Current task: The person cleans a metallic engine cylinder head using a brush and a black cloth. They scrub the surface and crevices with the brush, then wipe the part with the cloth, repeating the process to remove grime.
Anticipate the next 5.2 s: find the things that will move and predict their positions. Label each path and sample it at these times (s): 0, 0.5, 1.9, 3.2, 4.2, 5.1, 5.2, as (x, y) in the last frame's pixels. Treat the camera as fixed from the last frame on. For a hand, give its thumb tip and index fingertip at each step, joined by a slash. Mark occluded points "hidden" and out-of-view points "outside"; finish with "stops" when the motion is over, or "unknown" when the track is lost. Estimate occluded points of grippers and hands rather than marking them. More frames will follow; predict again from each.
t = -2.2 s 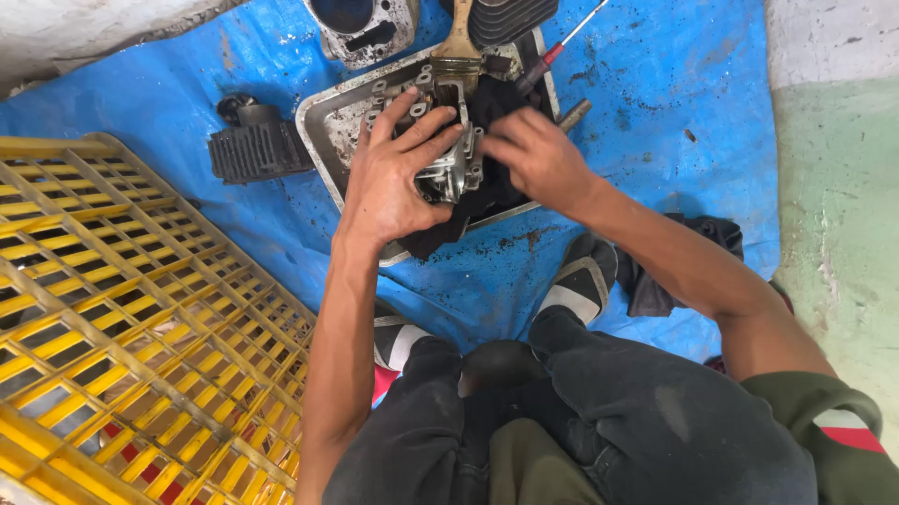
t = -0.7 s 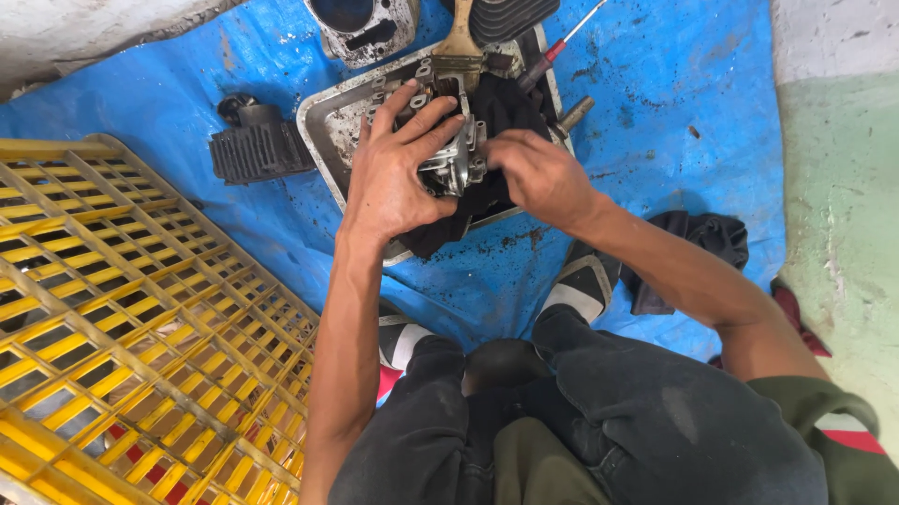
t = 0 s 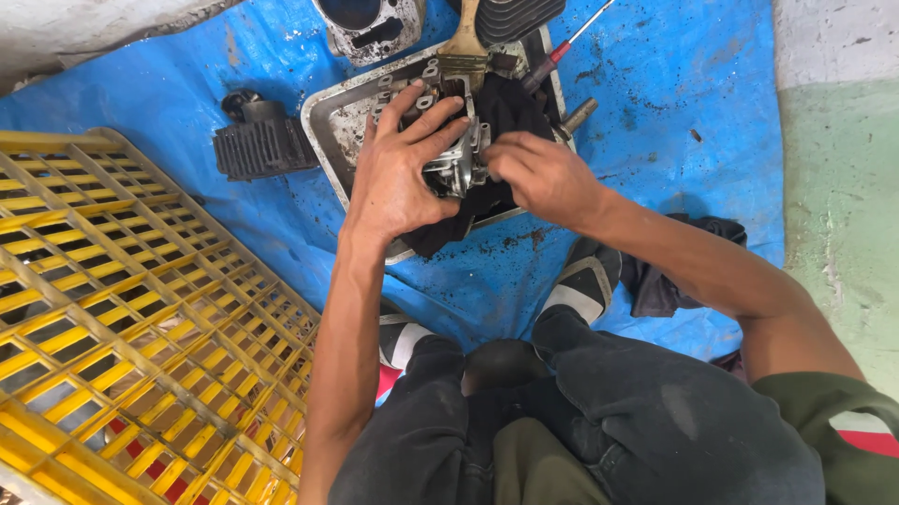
metal engine cylinder head: (441, 139) (441, 138) (443, 130) (441, 133) (447, 132) (418, 127) (420, 126)
left hand: (448, 208)/(467, 124) (449, 208)/(467, 124) (454, 194)/(466, 109) (447, 199)/(466, 118) (451, 198)/(461, 120) (427, 197)/(417, 118) (426, 198)/(416, 119)
right hand: (510, 170)/(499, 166) (513, 168)/(498, 165) (509, 180)/(485, 158) (507, 178)/(485, 168) (525, 162)/(514, 150) (532, 52)/(538, 40) (494, 58)/(504, 44)

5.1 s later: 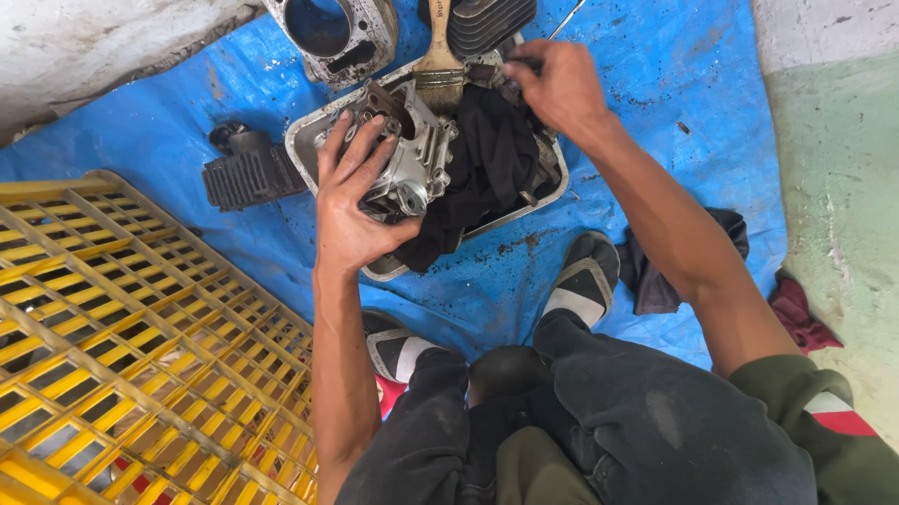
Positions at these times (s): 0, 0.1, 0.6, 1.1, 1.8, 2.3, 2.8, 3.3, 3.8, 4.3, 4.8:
metal engine cylinder head: (398, 151) (400, 151) (393, 154) (385, 158) (382, 160) (380, 161) (377, 164) (374, 164) (378, 162) (376, 162) (386, 163)
wooden brush with red tip: (438, 56) (438, 56) (421, 72) (471, 54) (464, 165) (472, 114) (472, 119) (445, 124) (463, 97) (450, 163) (437, 146)
left hand: (413, 218)/(396, 143) (412, 219)/(395, 145) (405, 221)/(383, 147) (395, 227)/(371, 152) (391, 230)/(377, 155) (391, 232)/(377, 158) (389, 234)/(373, 157) (392, 228)/(372, 155) (391, 232)/(370, 155) (394, 233)/(377, 157) (405, 230)/(394, 155)
right hand: (508, 67)/(514, 55) (471, 76)/(481, 62) (432, 101)/(446, 81) (468, 79)/(465, 56) (499, 167)/(464, 151) (497, 123)/(476, 108) (487, 95)/(474, 84) (467, 147)/(446, 128) (484, 93)/(464, 82) (494, 181)/(451, 162) (492, 136)/(448, 120)

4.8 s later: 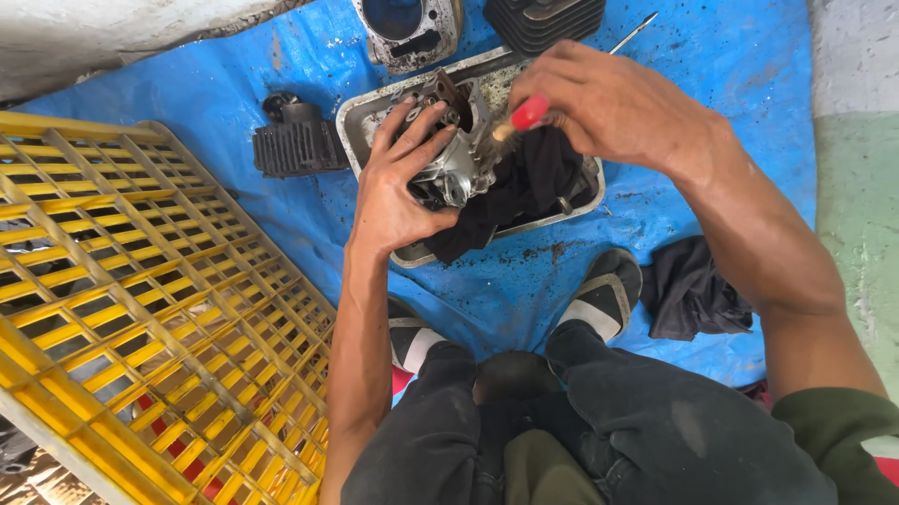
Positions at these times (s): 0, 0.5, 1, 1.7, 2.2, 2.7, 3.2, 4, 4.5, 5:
metal engine cylinder head: (442, 142) (446, 137) (445, 133) (428, 128) (424, 133) (408, 130) (421, 138) (440, 148) stops
wooden brush with red tip: (508, 128) (491, 166) (544, 100) (546, 88) (572, 47) (542, 68) (549, 59) (516, 58) (505, 75) (500, 42)
left hand: (449, 212)/(452, 135) (460, 209)/(457, 128) (455, 203)/(450, 122) (448, 190)/(416, 115) (444, 194)/(407, 127) (433, 191)/(385, 121) (439, 200)/(404, 127) (438, 219)/(423, 146) (436, 217)/(419, 145) (444, 220)/(435, 146)
right hand: (557, 128)/(518, 105) (538, 171)/(490, 147) (558, 131)/(538, 110) (543, 96)/(557, 57) (564, 57)/(579, 32) (513, 101)/(531, 60) (547, 62)/(559, 21) (555, 59)/(526, 51) (516, 79)/(506, 53) (490, 60)/(495, 21)

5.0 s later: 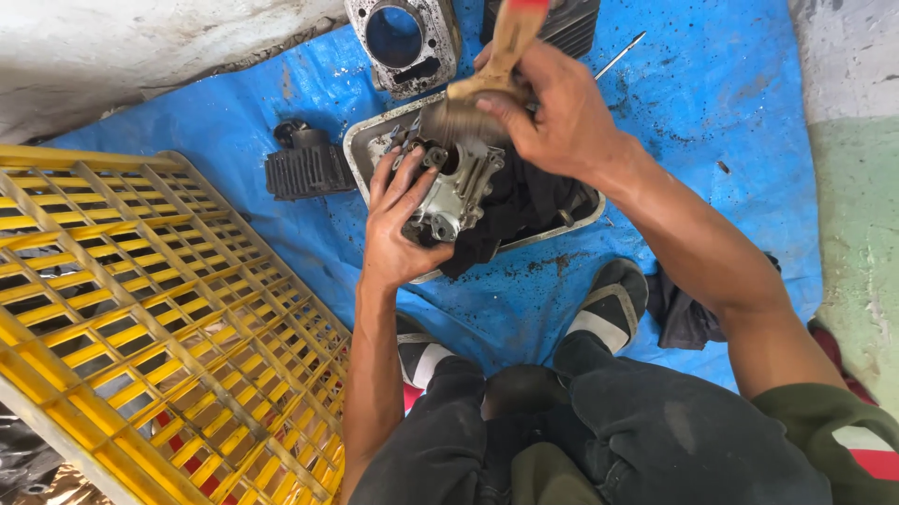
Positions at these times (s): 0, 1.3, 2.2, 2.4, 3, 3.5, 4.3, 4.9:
wooden brush with red tip: (492, 80) (506, 120) (500, 190) (522, 138) (502, 160) (476, 223) (505, 210) (507, 114)
left hand: (446, 242)/(436, 173) (439, 239)/(420, 170) (448, 238)/(428, 168) (447, 239)/(428, 170) (445, 247)/(428, 171) (444, 245)/(422, 161) (450, 243)/(436, 165) (448, 246)/(431, 167)
right hand: (484, 95)/(487, 62) (523, 121)/(500, 101) (520, 191)/(492, 186) (532, 153)/(522, 139) (507, 194)/(490, 170) (507, 229)/(461, 229) (513, 206)/(474, 200) (536, 112)/(501, 103)

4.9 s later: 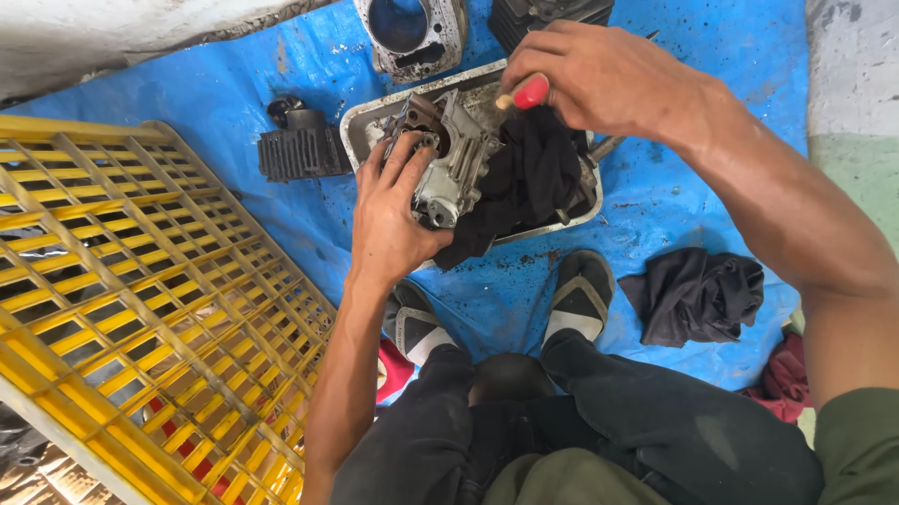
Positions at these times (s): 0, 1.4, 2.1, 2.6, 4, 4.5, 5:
wooden brush with red tip: (513, 100) (548, 18) (493, 61) (492, 72) stops
black cloth: (525, 174) (525, 174) (525, 174) (513, 181) (490, 186) (492, 189) (485, 212)
left hand: (444, 237)/(430, 152) (434, 234)/(422, 167) (438, 235)/(427, 166) (439, 234)/(422, 156) (450, 225)/(429, 147) stops
right hand: (547, 100)/(510, 87) (544, 36)/(545, 22) (509, 59)/(502, 28) (536, 152)/(541, 129) (464, 213)/(434, 190) (468, 213)/(429, 210) (475, 173)/(440, 165)

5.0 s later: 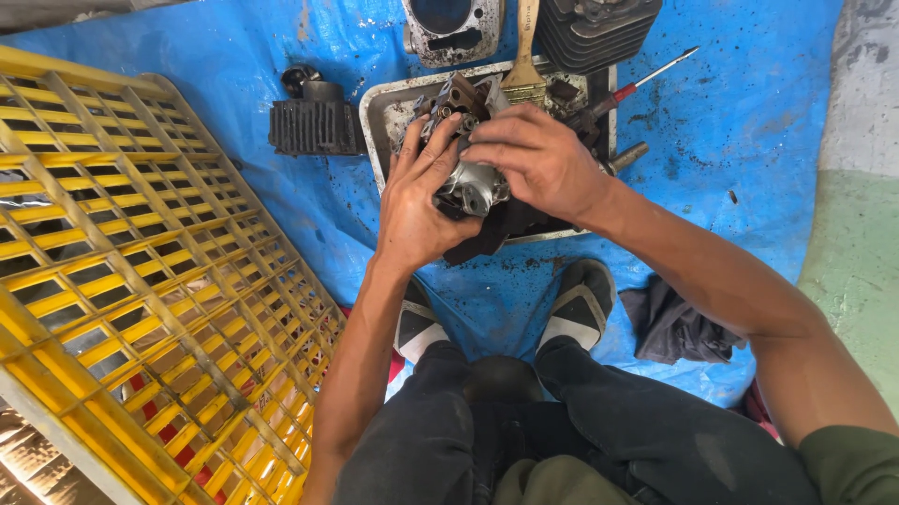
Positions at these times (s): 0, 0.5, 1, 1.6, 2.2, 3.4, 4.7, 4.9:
black cloth: (511, 210) (498, 218) (509, 211) (519, 190) (507, 172) (514, 191) stops
right hand: (499, 170)/(467, 157) (491, 183)/(456, 176) (466, 202)/(470, 132) (465, 228)/(466, 156) (477, 257)/(450, 199) (499, 217)/(466, 183) (512, 211)/(467, 186) (514, 221)/(468, 197)

